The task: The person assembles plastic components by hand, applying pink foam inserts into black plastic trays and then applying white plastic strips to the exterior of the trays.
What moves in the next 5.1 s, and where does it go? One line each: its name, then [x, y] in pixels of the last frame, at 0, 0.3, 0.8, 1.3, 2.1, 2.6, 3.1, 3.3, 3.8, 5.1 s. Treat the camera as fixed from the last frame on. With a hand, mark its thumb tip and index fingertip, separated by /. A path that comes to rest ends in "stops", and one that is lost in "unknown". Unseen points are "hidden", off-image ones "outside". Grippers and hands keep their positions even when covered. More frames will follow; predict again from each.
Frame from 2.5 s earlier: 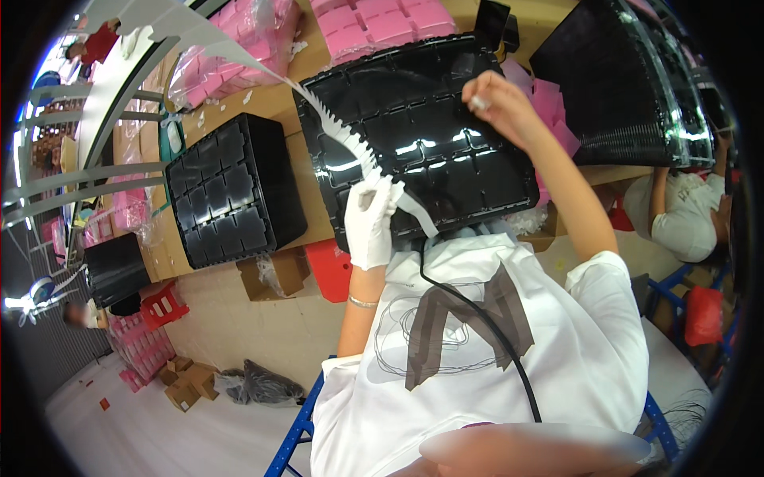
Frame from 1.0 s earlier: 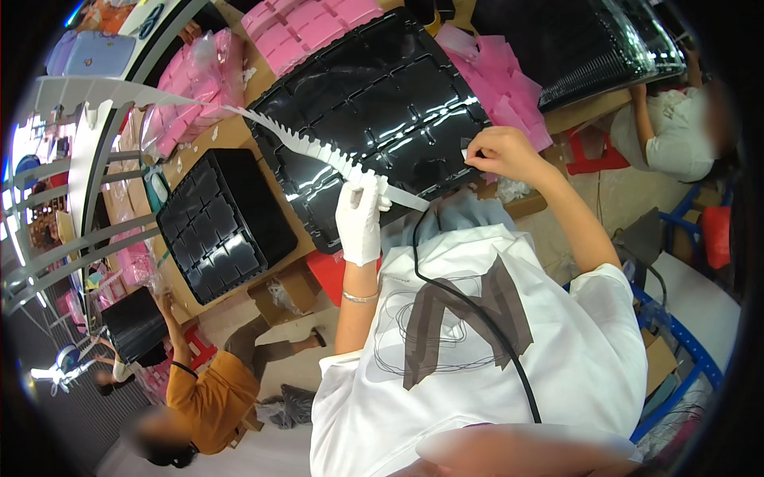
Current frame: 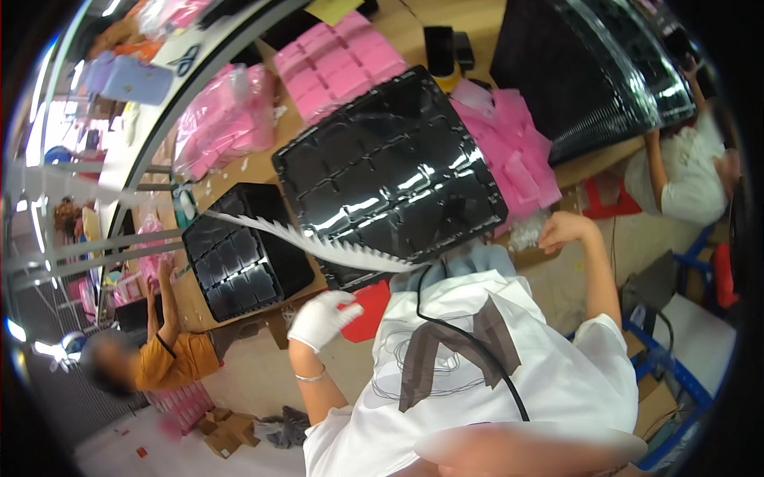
pink slotted foam sheet: hidden hidden outside outside outside outside [264, 39] [316, 107] [376, 175] [380, 188]
left hand: [357, 307]/[350, 298] [284, 207]/[283, 204] [272, 189]/[272, 183] [255, 46]/[250, 32] outside [292, 14]/outside [222, 159]/[218, 138] [278, 197]/[266, 181] [344, 249]/[324, 242] [311, 200]/[299, 192]
right hand: [542, 246]/[544, 245] outside outside outside outside outside outside [452, 99]/[461, 98] [476, 205]/[486, 205] [425, 130]/[427, 113]

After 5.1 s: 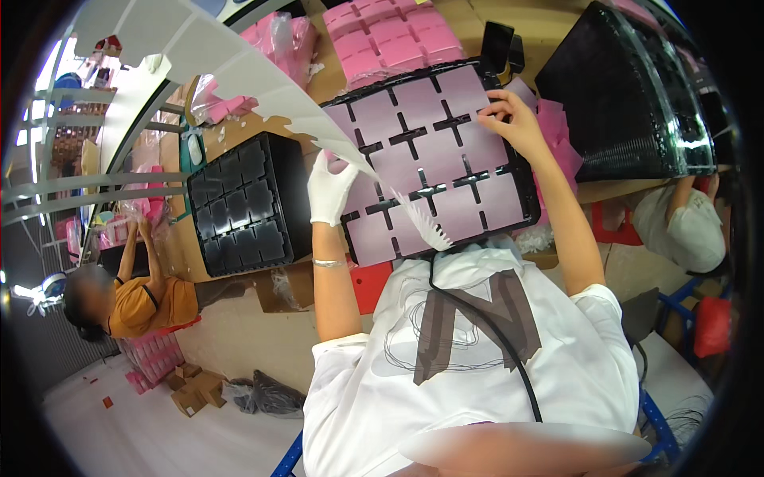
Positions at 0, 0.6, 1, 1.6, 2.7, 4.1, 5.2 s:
long white notched adhesive strip: [340, 145] [340, 145] [340, 145] [340, 145] [340, 145] [442, 127] [388, 150]
black plastic tray: [430, 163] [430, 163] [430, 163] [430, 163] [426, 160] [330, 174] [230, 217]
pink slotted foam sheet: [427, 162] [425, 158] [426, 158] [428, 156] [426, 160] [321, 183] hidden
left hand: [353, 158]/[340, 147] [350, 140]/[336, 132] [345, 141]/[334, 138] [364, 137]/[350, 117] [363, 248]/[347, 229] [278, 271]/[265, 260] [324, 233]/[300, 220]
right hand: [483, 117]/[487, 102] [483, 105]/[489, 92] [481, 100]/[492, 86] [465, 108]/[465, 85] [520, 191]/[512, 170] [501, 209]/[454, 222] [432, 257]/[440, 247]

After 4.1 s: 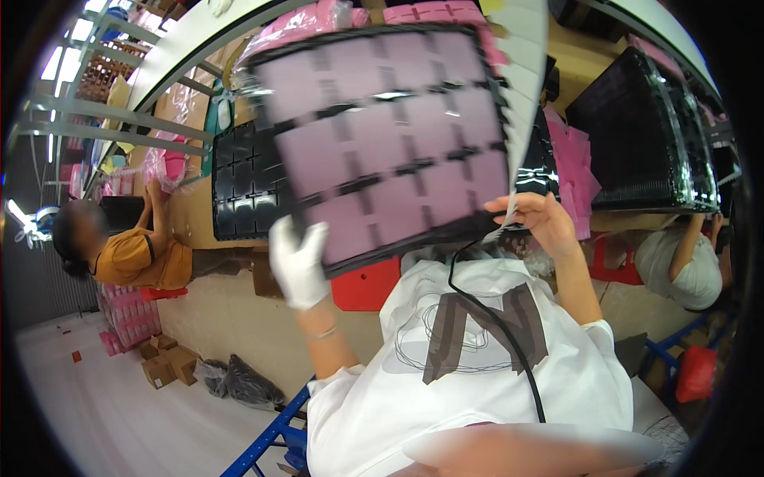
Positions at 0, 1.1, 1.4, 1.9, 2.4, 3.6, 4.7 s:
long white notched adhesive strip: [523, 107] [471, 119] [375, 176] [379, 182] [343, 178] [354, 176] [355, 157]
black plastic tray: [388, 143] [263, 172] stops
left hand: [315, 228]/[302, 215] [358, 208]/[336, 191] [423, 230]/[423, 218] [411, 235]/[410, 227] [377, 225]/[375, 221] [384, 223]/[383, 221] [378, 201]/[377, 198]
right hand: [546, 197]/[502, 205] [477, 235]/[485, 227] [434, 217]/[426, 206] [427, 251]/[430, 245] [411, 222]/[412, 215] [407, 220]/[411, 214] [399, 217]/[398, 215]

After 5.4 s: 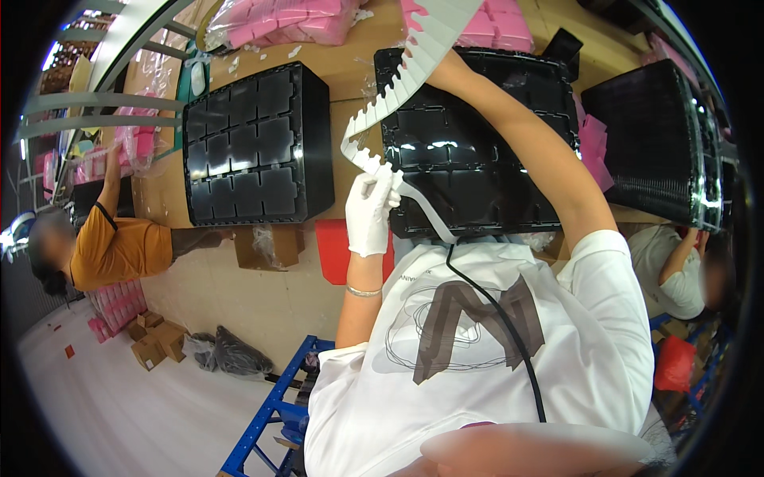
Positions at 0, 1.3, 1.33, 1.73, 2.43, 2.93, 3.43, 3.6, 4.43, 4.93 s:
long white notched adhesive strip: [364, 119] [374, 115] [373, 115] [366, 114] [400, 101] [391, 94] [393, 97] [392, 92] [427, 108] [430, 111]
small white adhesive tab: hidden hidden hidden [416, 93] [541, 97] [545, 79] [546, 82] [546, 90] [550, 208] [557, 201]
left hand: [385, 177]/[385, 179] [402, 177]/[399, 176] [403, 178]/[399, 176] [400, 180]/[395, 176] [426, 160]/[428, 158] [420, 159]/[423, 156] [417, 161]/[420, 159] [422, 162]/[423, 161] [470, 179]/[470, 178] [466, 181]/[465, 179]
right hand: [402, 65]/[406, 58] [401, 71]/[407, 63] [401, 70]/[407, 62] [420, 97]/[424, 93] [546, 100]/[546, 98] [547, 77]/[550, 74] [549, 84]/[552, 83] [551, 89]/[554, 88] [555, 212]/[558, 209] [560, 200]/[567, 199]

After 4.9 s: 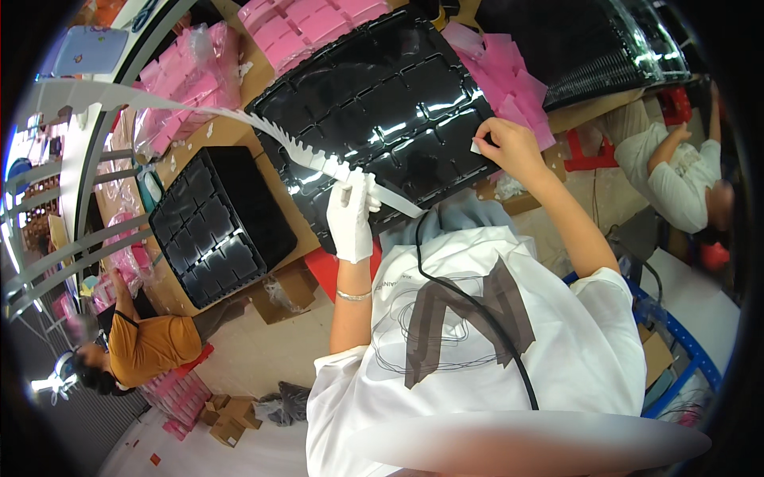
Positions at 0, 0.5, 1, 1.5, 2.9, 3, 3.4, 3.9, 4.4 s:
long white notched adhesive strip: [286, 143] [294, 151] [307, 146] [320, 144] [154, 74] stops
small white adhesive tab: [475, 147] [477, 149] [475, 147] [503, 157] hidden hidden hidden hidden hidden
left hand: [358, 182]/[361, 179] [363, 184]/[364, 182] [366, 186]/[367, 184] [371, 195]/[368, 190] [295, 165]/[289, 156] [284, 167]/[278, 157] [287, 123]/[282, 115] [264, 54]/[265, 47] unknown
right hand: [479, 144]/[486, 139] [484, 159]/[487, 153] [480, 143]/[487, 138] [510, 151]/[510, 150] unknown

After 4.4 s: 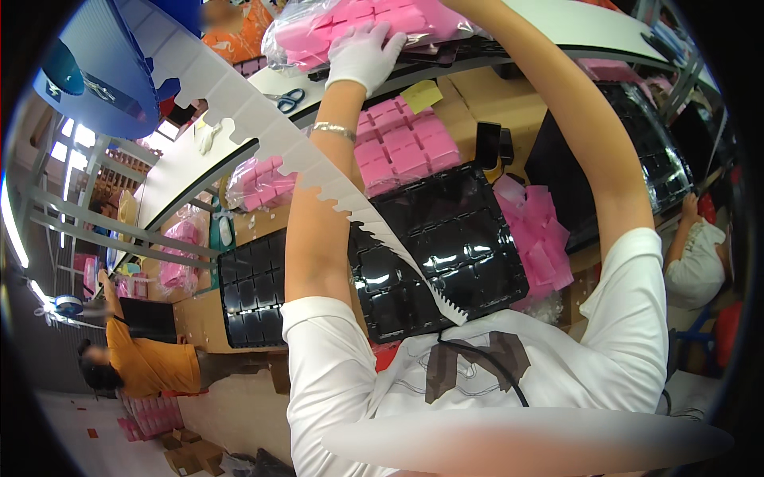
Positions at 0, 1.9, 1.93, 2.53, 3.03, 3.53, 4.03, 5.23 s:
pink slotted foam sheet: [370, 19] [431, 256] [430, 256] [434, 252] [433, 253] [432, 255] stops
left hand: [402, 41]/[384, 25] [373, 266]/[343, 253] [371, 262]/[343, 249] [363, 233]/[356, 228] [362, 238]/[349, 229] [364, 210]/[353, 195] [390, 243]/[375, 220] [394, 333]/[385, 319]
right hand: outside [494, 261]/[506, 258] [493, 256]/[505, 252] [466, 191]/[475, 175] [466, 193]/[474, 178] [467, 194]/[472, 181] [459, 212]/[453, 191] [512, 292]/[506, 275]

